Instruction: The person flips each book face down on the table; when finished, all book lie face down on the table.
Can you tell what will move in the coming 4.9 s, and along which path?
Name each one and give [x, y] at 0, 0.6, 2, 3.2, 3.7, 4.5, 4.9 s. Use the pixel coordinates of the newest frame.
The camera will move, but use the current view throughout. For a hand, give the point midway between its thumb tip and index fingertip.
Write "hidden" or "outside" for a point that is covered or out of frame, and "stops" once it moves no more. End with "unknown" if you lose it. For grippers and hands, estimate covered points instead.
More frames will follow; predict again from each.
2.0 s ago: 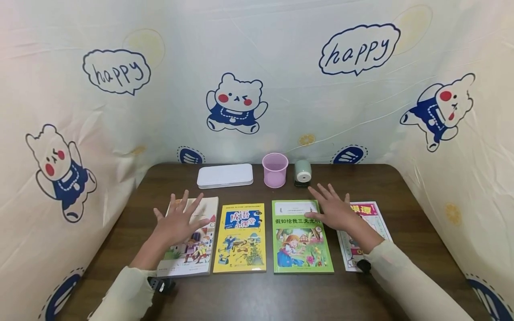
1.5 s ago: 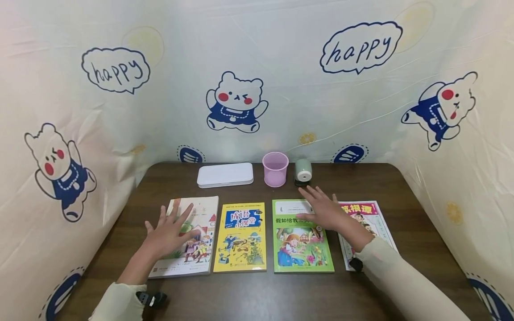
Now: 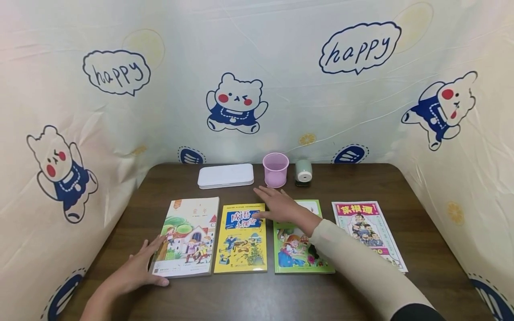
cream book with illustrated cover: [187, 235] [187, 235] [187, 235] [186, 233] [187, 231] [189, 226] [191, 225]
left hand: [159, 259] [158, 259] [158, 260] [156, 254] [156, 248] [160, 240] [164, 241]
right hand: [246, 202] [225, 201] [205, 207] [206, 207] [207, 207] [206, 207] [202, 205]

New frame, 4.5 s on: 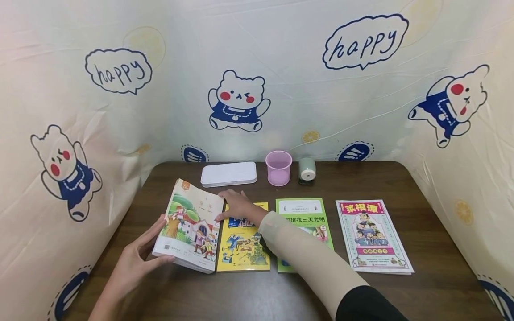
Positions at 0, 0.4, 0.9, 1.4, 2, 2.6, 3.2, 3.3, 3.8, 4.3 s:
cream book with illustrated cover: [191, 225] [193, 224] [197, 223] [198, 222] [189, 222] [177, 223] [189, 222] [192, 222] [198, 225] [195, 228]
left hand: [162, 238] [166, 240] [169, 240] [173, 239] [167, 241] [163, 243] [181, 242] [183, 241] [195, 239] [201, 245]
right hand: [209, 206] [205, 204] [186, 192] [180, 183] [175, 181] [171, 179] [187, 181] [190, 181] [201, 184] [206, 192]

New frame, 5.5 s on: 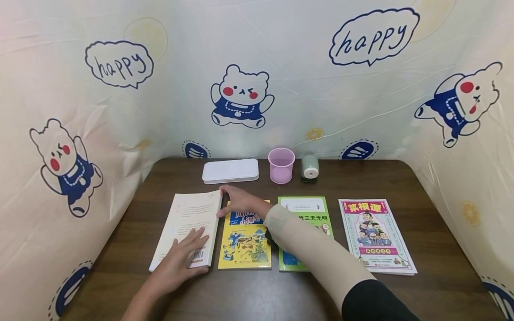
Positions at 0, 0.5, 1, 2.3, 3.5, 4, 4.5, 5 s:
right hand: [210, 201] [211, 204] [211, 206] [214, 204] [242, 208] [252, 209] [256, 208] [256, 209]

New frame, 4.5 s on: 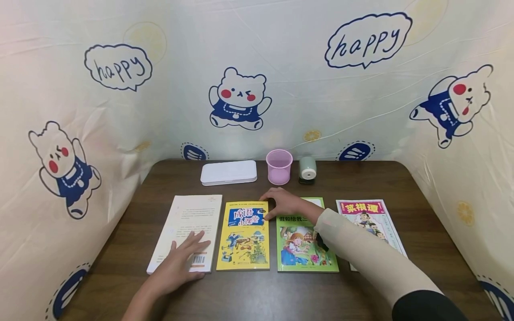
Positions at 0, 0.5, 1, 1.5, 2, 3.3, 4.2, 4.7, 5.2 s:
yellow book: [244, 235] [244, 235] [244, 235] [244, 235] [245, 234] [246, 229] [245, 225] stops
left hand: [201, 259] [207, 258] [214, 260] [215, 259] [215, 257] [218, 241] [220, 233] stops
right hand: [254, 210] [255, 210] [255, 210] [255, 210] [254, 210] [255, 209] [254, 210] [253, 209] [245, 203]

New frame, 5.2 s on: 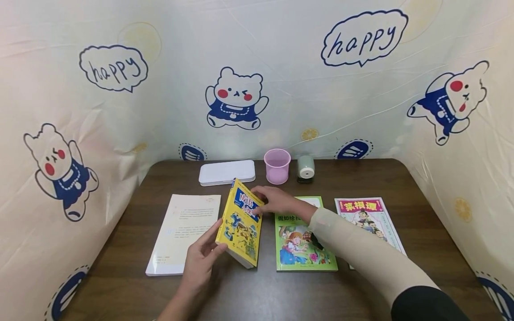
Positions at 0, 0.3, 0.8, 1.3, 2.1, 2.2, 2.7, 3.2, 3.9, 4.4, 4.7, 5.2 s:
yellow book: [240, 223] [241, 223] [242, 223] [237, 223] [233, 224] [235, 224] [240, 224] [244, 226] [249, 229] [252, 231] [249, 231] [244, 232]
left hand: [217, 230] [218, 231] [220, 232] [221, 234] [226, 241] [228, 242] [238, 241] [246, 244] [255, 247] [259, 255] [257, 256] [252, 259]
right hand: [243, 203] [238, 198] [233, 188] [228, 183] [230, 187] [232, 187] [240, 189] [245, 190] [255, 195] [257, 200] [257, 204] [255, 207]

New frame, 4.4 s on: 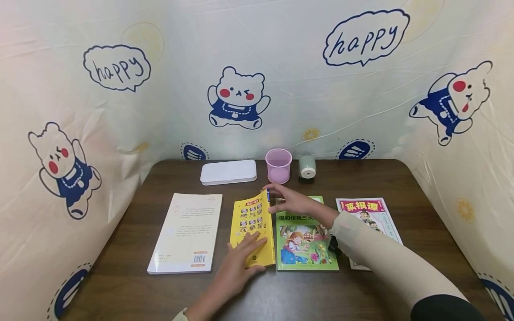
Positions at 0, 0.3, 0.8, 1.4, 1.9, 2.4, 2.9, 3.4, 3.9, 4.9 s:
yellow book: [253, 230] [250, 231] [245, 231] [241, 232] stops
left hand: [259, 254] [258, 255] [253, 259] [248, 259] stops
right hand: [258, 199] [258, 203] [256, 207] [253, 209] [252, 209] [253, 208] [264, 205] [280, 204] [293, 203] [303, 203]

